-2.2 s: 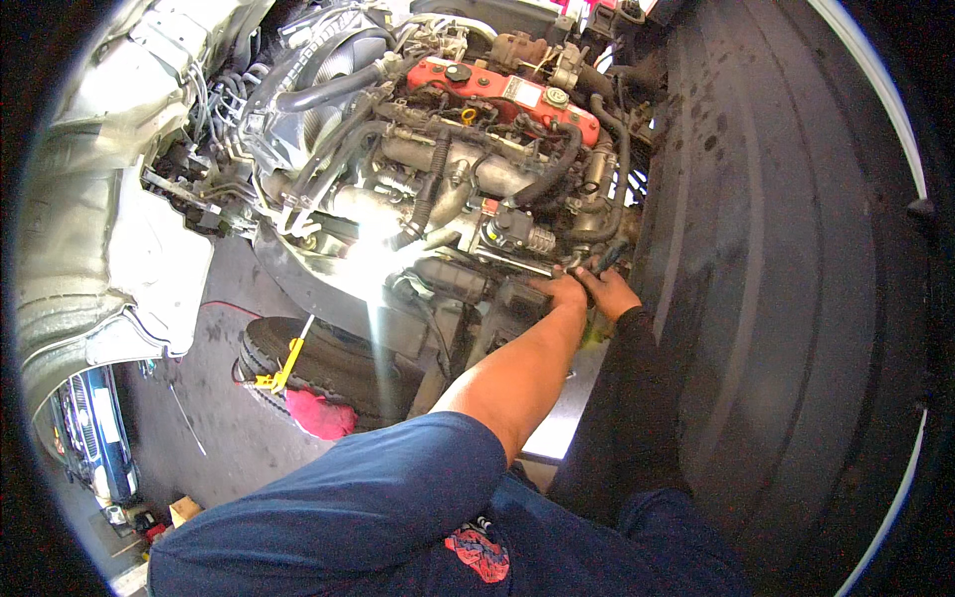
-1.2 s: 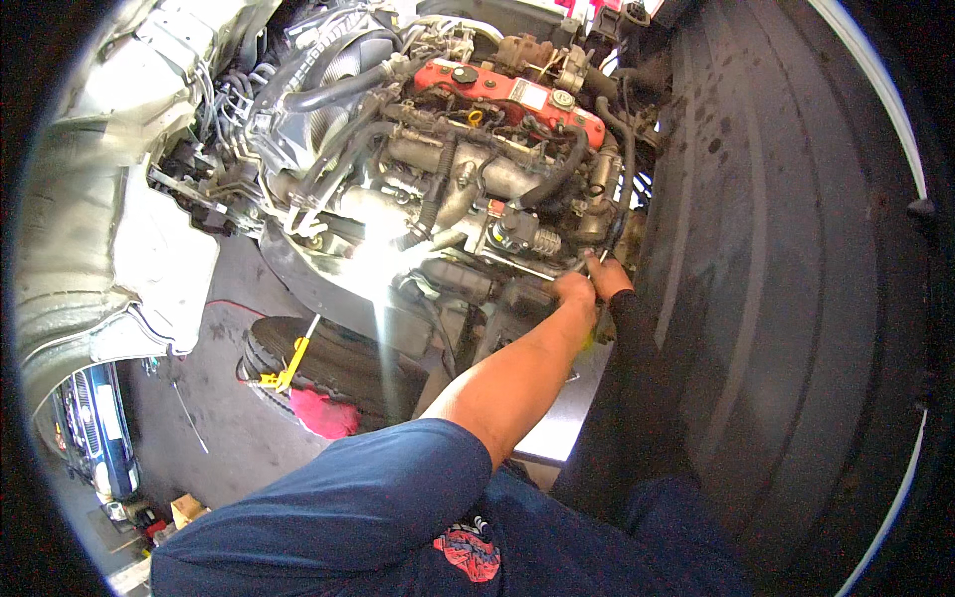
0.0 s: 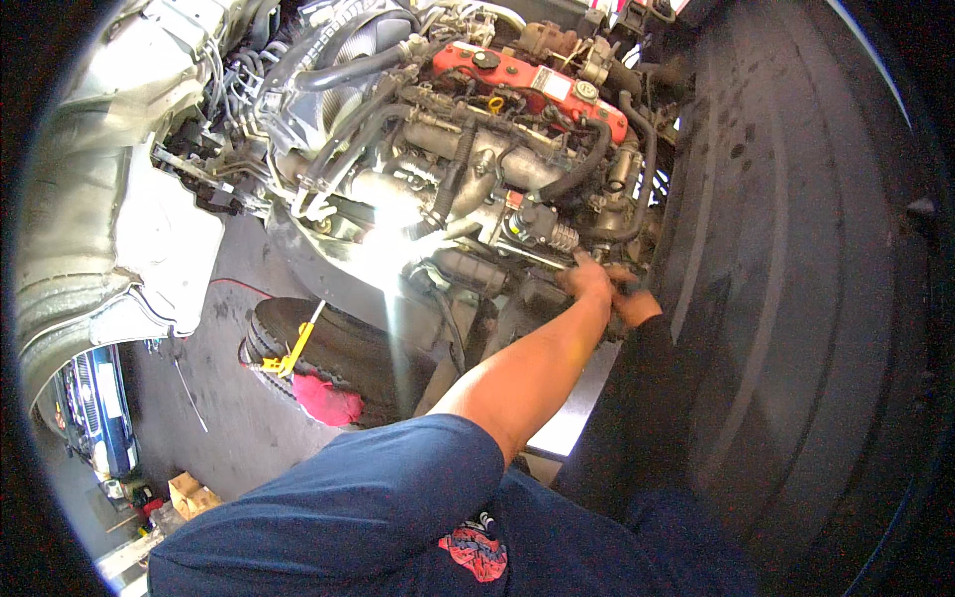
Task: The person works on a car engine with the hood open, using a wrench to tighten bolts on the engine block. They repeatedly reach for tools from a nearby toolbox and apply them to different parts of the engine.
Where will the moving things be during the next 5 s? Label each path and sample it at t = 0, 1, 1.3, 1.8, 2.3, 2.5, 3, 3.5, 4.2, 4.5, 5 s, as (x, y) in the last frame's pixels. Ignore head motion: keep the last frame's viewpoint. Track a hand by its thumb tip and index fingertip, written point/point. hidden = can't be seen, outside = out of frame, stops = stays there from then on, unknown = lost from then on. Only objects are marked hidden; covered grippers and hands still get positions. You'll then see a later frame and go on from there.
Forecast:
ratchet wrench with dark handle: (627, 285) (620, 269) (618, 286) (610, 307) (610, 297) (615, 292) (606, 296) hidden hidden hidden hidden
long chrome extension bar with socket: (537, 258) (544, 267) (551, 270) (536, 267) (538, 266) (540, 266) (533, 264) (529, 260) (493, 256) (524, 263) (498, 255)
left hand: (578, 249)/(564, 271) (478, 228)/(480, 208) (483, 232)/(483, 210) (483, 228)/(481, 214) (480, 225)/(479, 207) (479, 227)/(479, 210) (478, 226)/(478, 209) (685, 274)/(671, 257) (672, 238)/(659, 230) (680, 278)/(668, 265) (665, 235)/(659, 232)
right hand: (600, 270)/(600, 266) (594, 271)/(601, 271) (605, 280)/(608, 265) (595, 281)/(600, 284) (592, 286)/(590, 280) (595, 271)/(594, 279) (586, 271)/(589, 271) (582, 288)/(591, 272) (574, 278)/(573, 276) (575, 279)/(575, 273) (571, 272)/(575, 261)

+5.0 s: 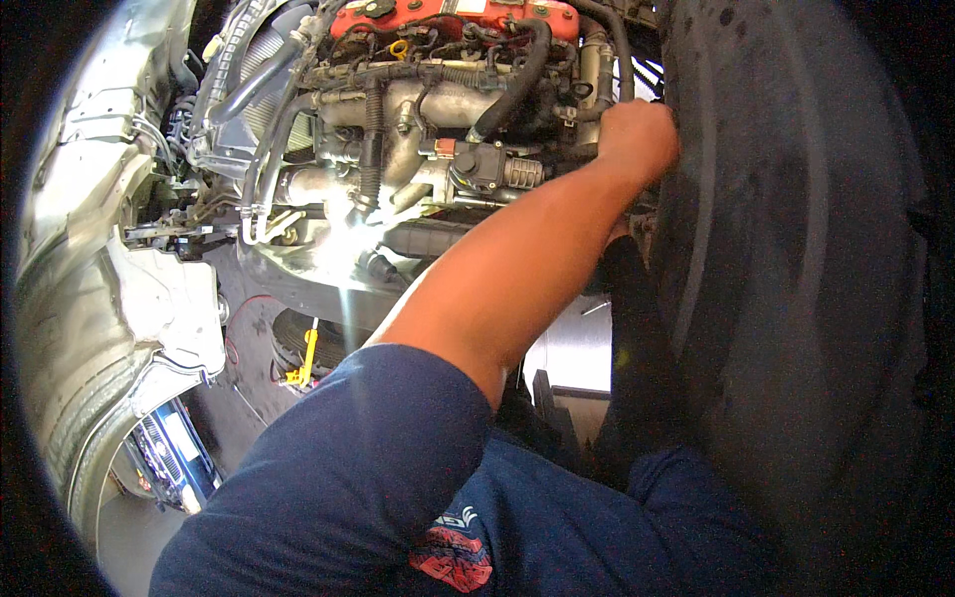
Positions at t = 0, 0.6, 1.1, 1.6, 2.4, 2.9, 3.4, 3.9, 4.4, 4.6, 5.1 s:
ratchet wrench with dark handle: hidden (630, 195) (656, 199) (645, 208) (625, 189) (626, 136) (621, 212) (618, 182) (624, 135) (621, 203) (625, 185)
long chrome extension bar with socket: (480, 203) (539, 210) (563, 181) (543, 178) (534, 178) (513, 155) (515, 147) hidden hidden hidden hidden
left hand: (663, 136)/(655, 134) (585, 91)/(557, 64) (400, 78)/(381, 57) (394, 82)/(380, 58) (401, 79)/(383, 58) (579, 181)/(574, 181) (582, 178)/(576, 177) (581, 179)/(577, 177) (587, 178)/(582, 174) stops
right hand: (567, 202)/(571, 187) (579, 216)/(580, 208) (608, 186)/(613, 183) (590, 184)/(590, 181) (590, 156)/(594, 172) (601, 161)/(602, 150) (602, 179)/(609, 168) (600, 178)/(617, 171) (608, 173)/(621, 168) (604, 185)/(610, 166) (614, 188)/(616, 169)

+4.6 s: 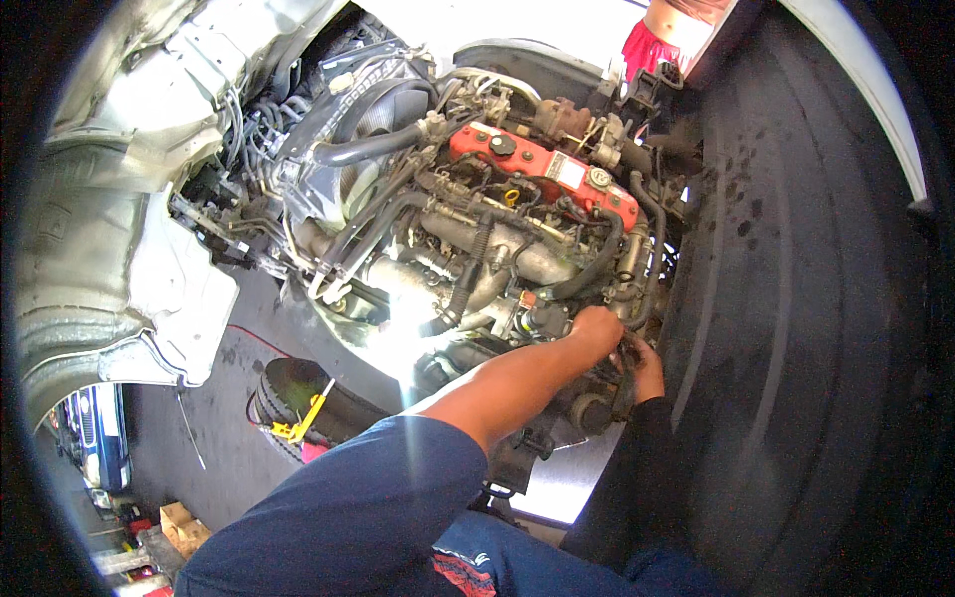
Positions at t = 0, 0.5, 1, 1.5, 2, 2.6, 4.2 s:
ratchet wrench with dark handle: (625, 367) (630, 353) (646, 316) (639, 317) (636, 326) (610, 388) (625, 324)
right hand: (618, 351)/(623, 337) (621, 354)/(626, 338) (618, 342)/(620, 336) (618, 335)/(623, 344) (619, 336)/(618, 331) (611, 347)/(611, 332) (612, 325)/(606, 330)

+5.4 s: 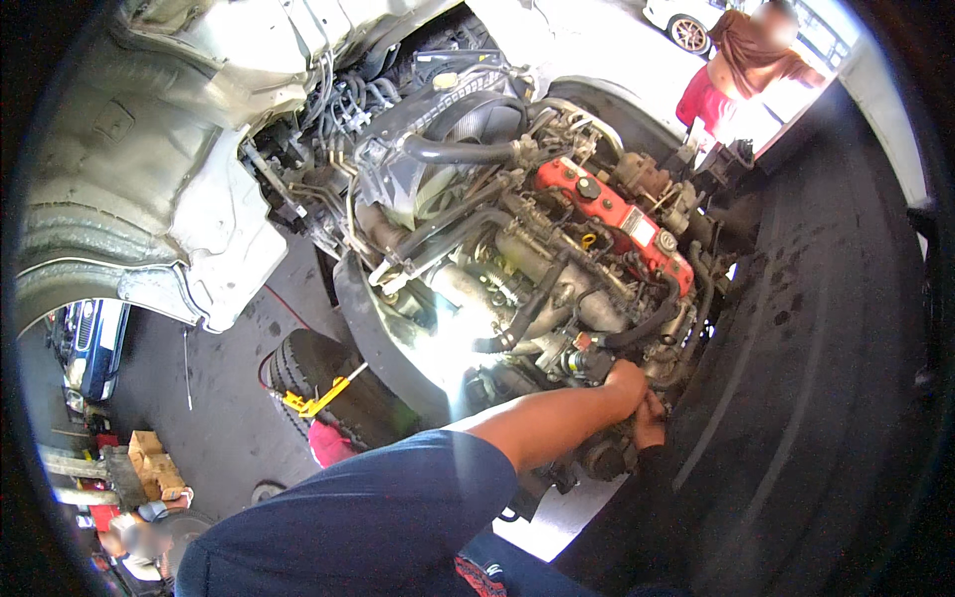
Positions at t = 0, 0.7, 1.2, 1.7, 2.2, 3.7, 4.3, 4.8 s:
ratchet wrench with dark handle: (660, 398) (664, 390) (666, 379) (651, 392) (673, 378) (690, 369) (664, 404) (662, 422)
right hand: (642, 392)/(643, 386) (635, 392)/(636, 390) (642, 391)/(641, 388) (654, 378)/(640, 387) (654, 382)/(650, 382) (662, 381)/(654, 390) (655, 391)/(657, 384) (651, 393)/(652, 390)

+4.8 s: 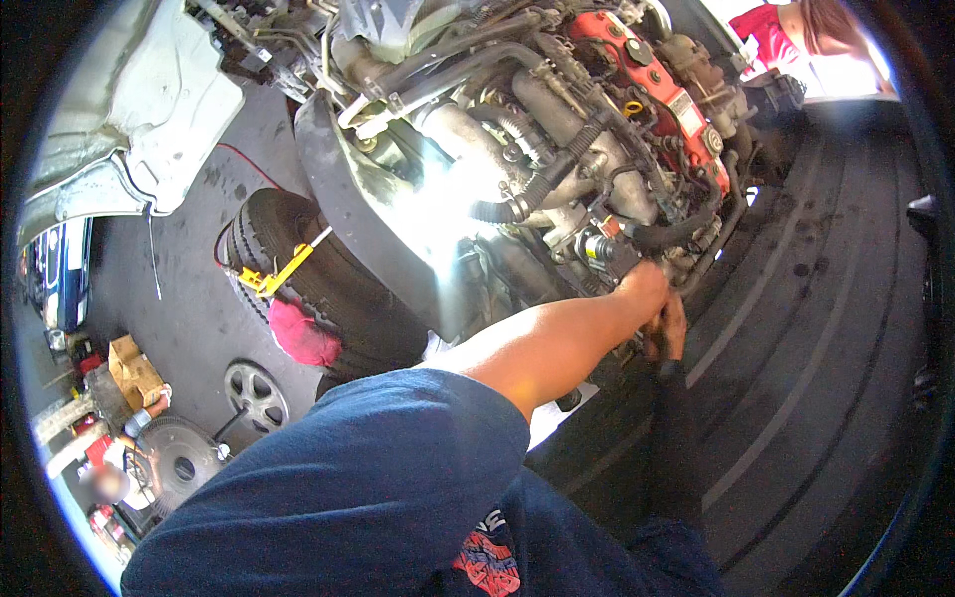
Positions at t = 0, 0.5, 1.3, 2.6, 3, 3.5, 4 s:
ratchet wrench with dark handle: (661, 331) (651, 342) (689, 336) hidden (678, 269) (705, 345) (391, 272)
long chrome extension bar with socket: hidden hidden hidden hidden hidden (659, 292) (278, 402)
left hand: (647, 302)/(645, 296) (649, 300)/(645, 295) (695, 374)/(706, 325) (719, 292)/(711, 286) (715, 260)/(714, 255) (568, 345)/(551, 289) (243, 457)/(199, 425)
right hand: (657, 297)/(656, 293) (665, 296)/(654, 289) (638, 304)/(647, 291) (643, 274)/(648, 260) (638, 276)/(640, 264) (693, 327)/(690, 327) (366, 341)/(374, 305)

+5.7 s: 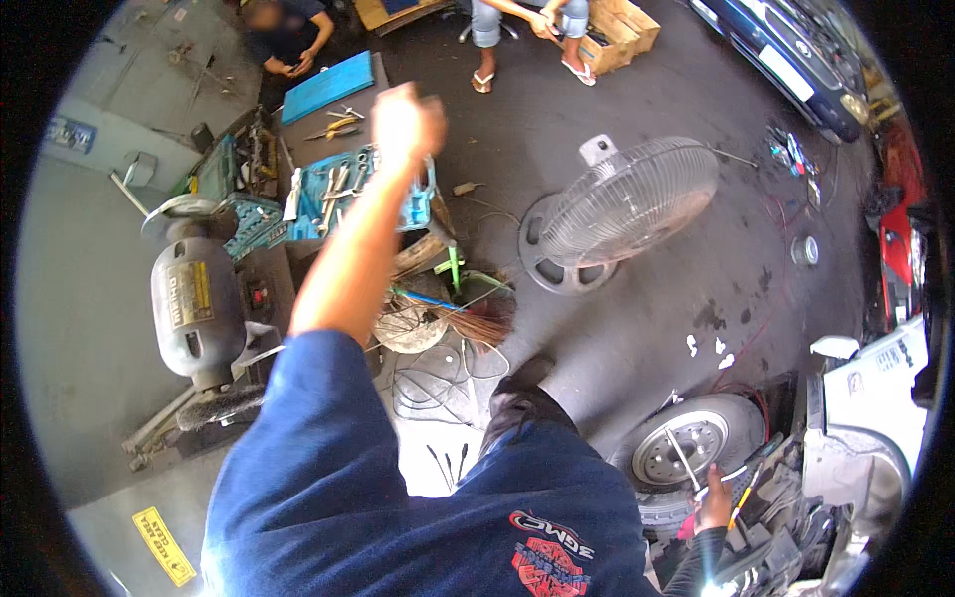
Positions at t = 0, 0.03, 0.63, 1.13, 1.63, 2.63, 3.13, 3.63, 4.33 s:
ratchet wrench with dark handle: (740, 470) (739, 467) (713, 448) (693, 457) (685, 473) (670, 486) (654, 469) (712, 553) outside
long chrome extension bar with socket: (682, 458) (682, 451) (709, 418) hidden hidden (294, 175) hidden hidden hidden
chrome socket: hidden hidden hidden hidden hidden hidden (493, 233) (716, 508) (741, 591)
left hand: (424, 105)/(410, 96) (467, 120)/(455, 111) (709, 426)/(676, 422) (478, 218)/(471, 215) (320, 181)/(319, 177) (329, 208)/(318, 205) (489, 224)/(475, 218) (733, 504)/(713, 505) (753, 590)/(744, 584)
right hand: (719, 466)/(710, 474) (718, 461)/(709, 468) (720, 435)/(708, 427) (707, 436)/(688, 451) (698, 456)/(682, 483) (684, 469)/(668, 486) (666, 470)/(654, 467) (715, 563)/(696, 550) outside

